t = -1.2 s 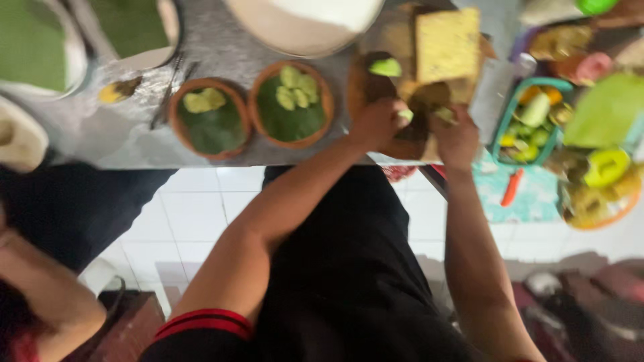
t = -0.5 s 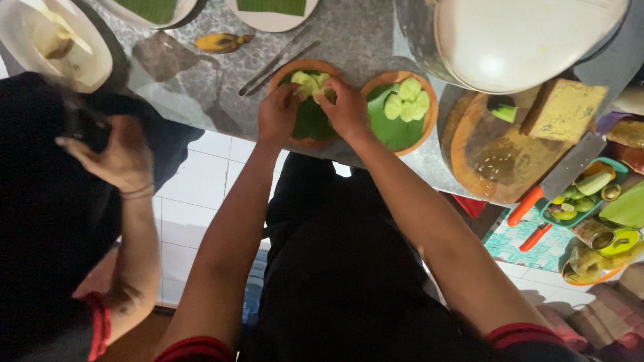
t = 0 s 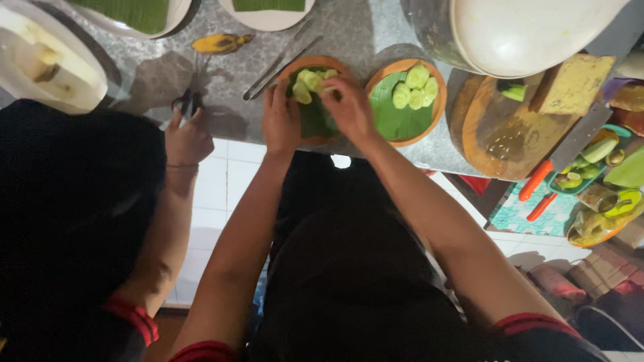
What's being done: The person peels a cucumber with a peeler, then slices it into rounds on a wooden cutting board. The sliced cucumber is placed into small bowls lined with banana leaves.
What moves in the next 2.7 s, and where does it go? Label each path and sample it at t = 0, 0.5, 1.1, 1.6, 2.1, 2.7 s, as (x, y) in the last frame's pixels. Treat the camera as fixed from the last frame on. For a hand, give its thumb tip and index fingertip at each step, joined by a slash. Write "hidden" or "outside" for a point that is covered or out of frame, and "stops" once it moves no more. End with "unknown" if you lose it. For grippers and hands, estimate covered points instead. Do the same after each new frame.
pale green cucumber slice: (302, 94) (314, 102) (318, 98) (307, 95) (307, 95) hidden
pale green cucumber slice: (323, 87) (333, 91) (327, 88) (321, 100) (321, 100) hidden
left hand: (300, 76)/(290, 47) (328, 80)/(322, 68) (327, 81)/(320, 66) (373, 156)/(368, 145) (435, 241)/(430, 230) (418, 275)/(411, 270)
right hand: (311, 82)/(312, 76) (323, 87)/(321, 77) (329, 86)/(336, 69) (435, 180)/(436, 174) (409, 259)/(422, 249) (360, 302)/(355, 299)

